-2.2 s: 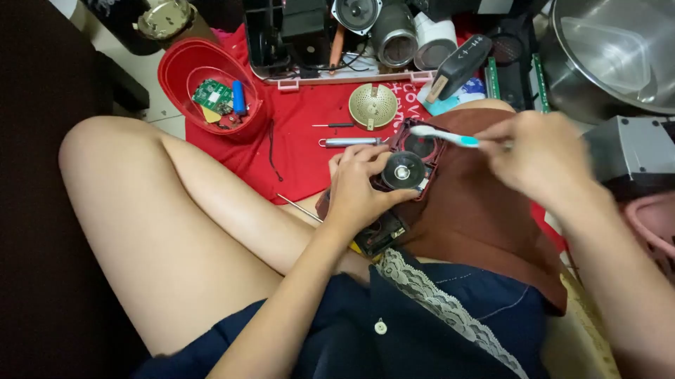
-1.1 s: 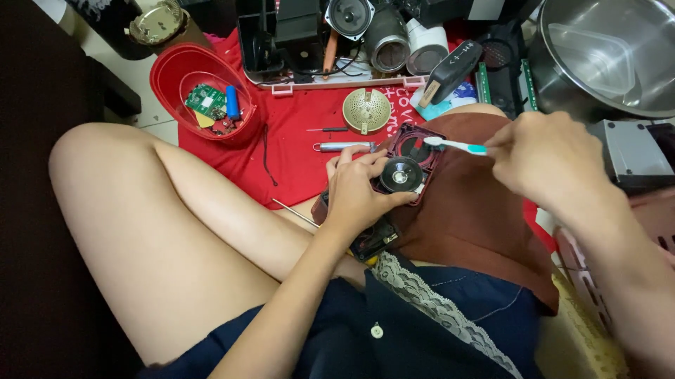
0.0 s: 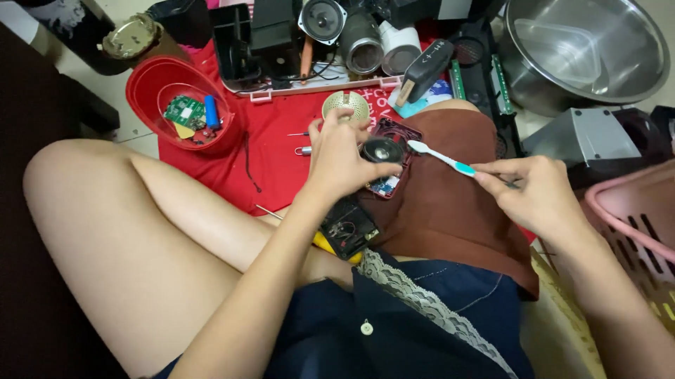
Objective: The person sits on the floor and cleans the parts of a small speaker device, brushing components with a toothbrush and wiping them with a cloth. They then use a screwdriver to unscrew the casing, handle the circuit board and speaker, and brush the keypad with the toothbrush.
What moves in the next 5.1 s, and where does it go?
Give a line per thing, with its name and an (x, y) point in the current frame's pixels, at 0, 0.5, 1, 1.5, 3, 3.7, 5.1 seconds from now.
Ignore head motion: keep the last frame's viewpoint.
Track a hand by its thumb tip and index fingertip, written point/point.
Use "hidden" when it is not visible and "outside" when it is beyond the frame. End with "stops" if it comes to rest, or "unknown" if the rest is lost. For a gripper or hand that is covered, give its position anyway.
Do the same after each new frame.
white and teal toothbrush: (462, 167) (478, 160) (488, 152) (474, 171) (375, 180) (366, 204) (422, 205)
small round speaker driver: (382, 152) (405, 137) (399, 139) (392, 141) hidden hidden (390, 173)
red radio casing with keypad and circuit board: (390, 164) (396, 169) (385, 175) (382, 167) (334, 151) (312, 150) (379, 192)
black radio back cover: (346, 225) (346, 225) (346, 225) (346, 225) (332, 231) (317, 225) (311, 232)
left hand: (397, 173)/(376, 143) (424, 156)/(401, 126) (408, 148)/(394, 120) (388, 123)/(368, 142) (295, 102)/(345, 103) (266, 112)/(309, 103) (306, 133)/(350, 158)
right hand: (485, 180)/(478, 168) (496, 177)/(492, 165) (505, 171)/(500, 161) (487, 193)/(483, 195) (394, 197)/(379, 178) (390, 216)/(370, 201) (449, 216)/(431, 199)

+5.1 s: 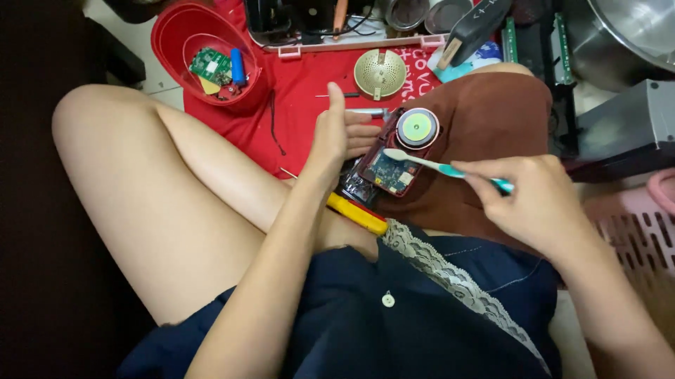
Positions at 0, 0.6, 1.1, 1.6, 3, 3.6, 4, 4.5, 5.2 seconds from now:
white and teal toothbrush: (449, 171) (460, 189) (466, 176) (452, 174) (483, 175) (471, 135) (472, 147) (461, 179) (470, 149)
red radio casing with keypad and circuit board: (401, 156) (396, 169) (397, 165) (400, 169) (395, 166) (398, 169) (399, 169) (397, 169) (401, 175)
left hand: (327, 86)/(372, 119) (329, 125)/(369, 144) (360, 166)/(363, 137) (365, 175)/(368, 139) (364, 174)/(369, 140) (370, 171)/(370, 142) (370, 169)/(371, 141) (369, 168)/(370, 142) (360, 165)/(364, 133)
right hand: (479, 184)/(460, 165) (492, 201)/(468, 188) (499, 190)/(473, 174) (485, 184)/(462, 173) (517, 188)/(498, 178) (507, 118)/(479, 128) (515, 133)/(488, 148) (492, 182)/(469, 175) (491, 164)/(483, 148)

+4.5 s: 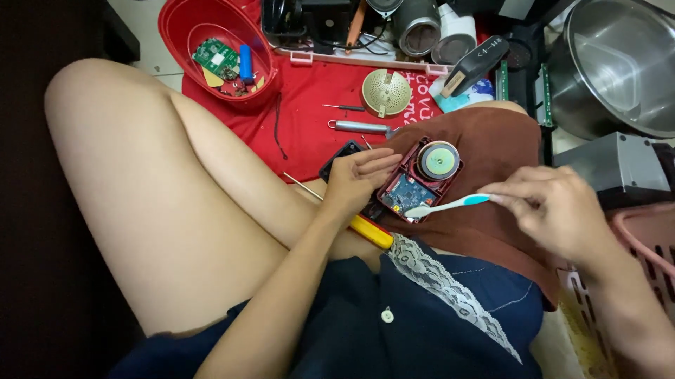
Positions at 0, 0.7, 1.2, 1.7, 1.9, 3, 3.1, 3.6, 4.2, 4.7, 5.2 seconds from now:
white and teal toothbrush: (472, 199) (486, 171) (556, 132) (610, 101) stops
small round speaker driver: (438, 160) (438, 160) (438, 160) (438, 160) (438, 160) (439, 171) (439, 168) (430, 155) (407, 138) (417, 158) (426, 155)
red radio casing with keypad and circuit board: (419, 181) (422, 187) (422, 187) (422, 187) (422, 187) (420, 196) (418, 196) (411, 194) (409, 189) stops
left hand: (387, 177)/(390, 151) (380, 172)/(387, 141) (281, 139)/(278, 109) (469, 119)/(481, 113) (429, 119)/(411, 130) (400, 203)/(379, 198) (401, 202)/(380, 193) (405, 173)/(405, 162) (391, 168)/(388, 171) (384, 173)/(384, 168) (410, 155)/(409, 153)
right hand: (506, 204)/(485, 195) (509, 188)/(502, 172) (619, 82)/(608, 108) (511, 174)/(536, 146) (520, 177)/(530, 170) (432, 193)/(438, 153) (439, 192)/(442, 148) (427, 178)/(428, 134) (407, 171)/(414, 115) (397, 225)/(446, 130) (391, 224)/(448, 130)

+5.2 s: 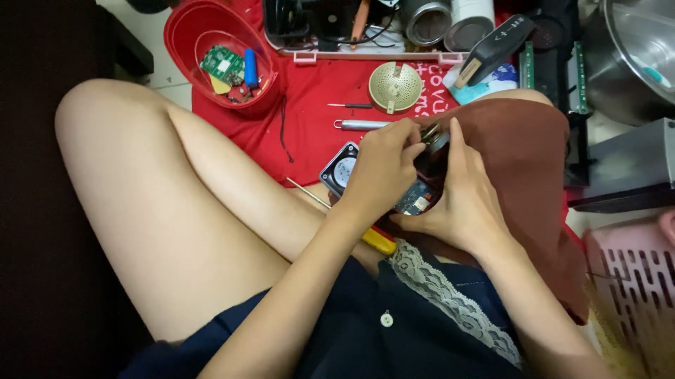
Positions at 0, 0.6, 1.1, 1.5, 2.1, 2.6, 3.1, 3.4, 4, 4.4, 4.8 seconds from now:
small round speaker driver: (432, 149) (411, 113) (398, 138) (449, 128) (526, 164) (608, 180) (516, 165) (526, 156) (526, 137) (530, 138) (511, 145)
red radio casing with keypad and circuit board: (422, 184) (414, 187) (414, 187) (414, 187) (440, 172) (389, 119) (342, 94) (343, 100) (336, 109) stops
black radio back cover: (350, 179) (350, 179) (350, 179) (350, 179) (350, 179) (381, 191) (338, 160) (330, 158) stops
brown cloth: (506, 179) (506, 179) (506, 179) (506, 179) (506, 179) (506, 179) (506, 179) (506, 179) (489, 188) (478, 206) (474, 209)
left hand: (416, 150)/(414, 148) (384, 113)/(384, 113) (388, 134)/(383, 128) (316, 138)/(313, 135) (468, 217)/(422, 132) (399, 146)/(364, 138) (359, 101)/(322, 102) (357, 104)/(314, 89) (459, 113)/(455, 117) (401, 208)/(398, 217) (406, 238)/(411, 212)
right hand: (399, 222)/(458, 121) (436, 137)/(445, 117) (412, 126)/(402, 134) (469, 126)/(406, 126) (508, 171)/(552, 175) (635, 163)/(632, 173) (518, 166)/(533, 170) (536, 156)/(531, 159) (558, 131)/(534, 143) (565, 139)/(533, 140) (544, 145)/(521, 153)

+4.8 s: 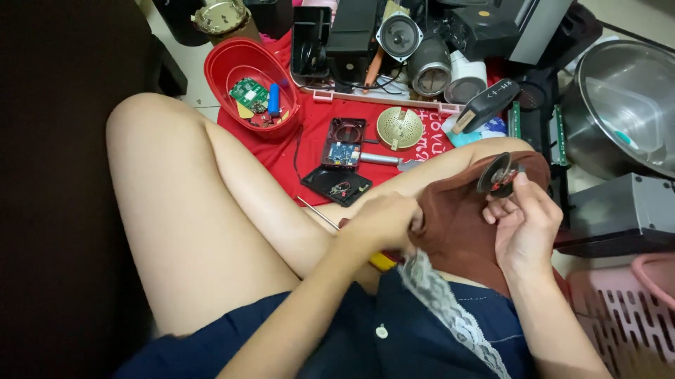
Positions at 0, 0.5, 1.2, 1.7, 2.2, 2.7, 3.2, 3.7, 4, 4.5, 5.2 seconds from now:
small round speaker driver: (498, 176) (453, 183) (429, 197) (429, 192) hidden hidden hidden hidden hidden (424, 185) (424, 182)
brown cloth: (464, 223) (486, 211) (498, 203) (494, 208) (470, 219) (458, 206) (459, 208) (443, 208) (455, 206) (498, 207) (473, 208)
left hand: (403, 257)/(409, 233) (421, 181)/(435, 183) (423, 180)/(418, 192) (425, 185)/(428, 179) (382, 155)/(419, 168) (373, 168)/(396, 168) (401, 167)/(416, 170) (421, 179)/(416, 175) (416, 175)/(408, 182) (432, 197)/(429, 180) (405, 172)/(402, 183)
right hand: (525, 178)/(506, 183) (450, 193)/(465, 173) (418, 204)/(444, 183) (549, 187)/(582, 198) (423, 201)/(413, 190) (391, 171)/(411, 171) (432, 140)/(443, 174) (425, 167)/(449, 145) (489, 174)/(488, 167) (627, 174)/(652, 163) (412, 195)/(427, 167)

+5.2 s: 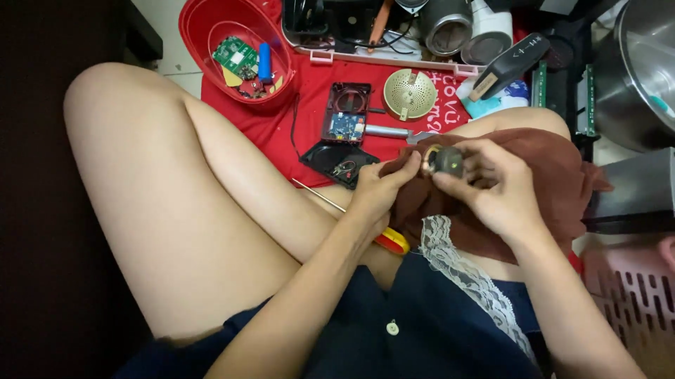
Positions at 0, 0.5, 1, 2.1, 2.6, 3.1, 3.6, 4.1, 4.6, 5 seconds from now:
small round speaker driver: (444, 162) (451, 95) (353, 79) stops
brown cloth: (496, 189) (481, 204) (481, 199) (481, 175) (516, 204) (497, 188) stops
yellow and red screwdriver: (361, 221) (361, 221) (361, 221) (361, 221) (361, 221) (352, 220) (423, 130) (423, 124) (455, 94) (445, 110)
left hand: (424, 152)/(419, 163) (424, 182)/(427, 182) (427, 190)/(425, 178) (569, 287)/(563, 264) (326, 162)/(325, 154) (307, 143)/(290, 127) (348, 182)/(340, 163) (380, 164)/(372, 146) (422, 176)/(395, 182) (428, 202)/(413, 199)
right hand: (433, 179)/(452, 147) (453, 86)/(443, 93) (396, 90)/(407, 77) (602, 273)/(613, 269) (411, 187)/(418, 162) (357, 239)/(369, 234) (426, 128)/(430, 146) (432, 119)/(428, 141) (469, 108)/(438, 109) (458, 126)/(440, 125)

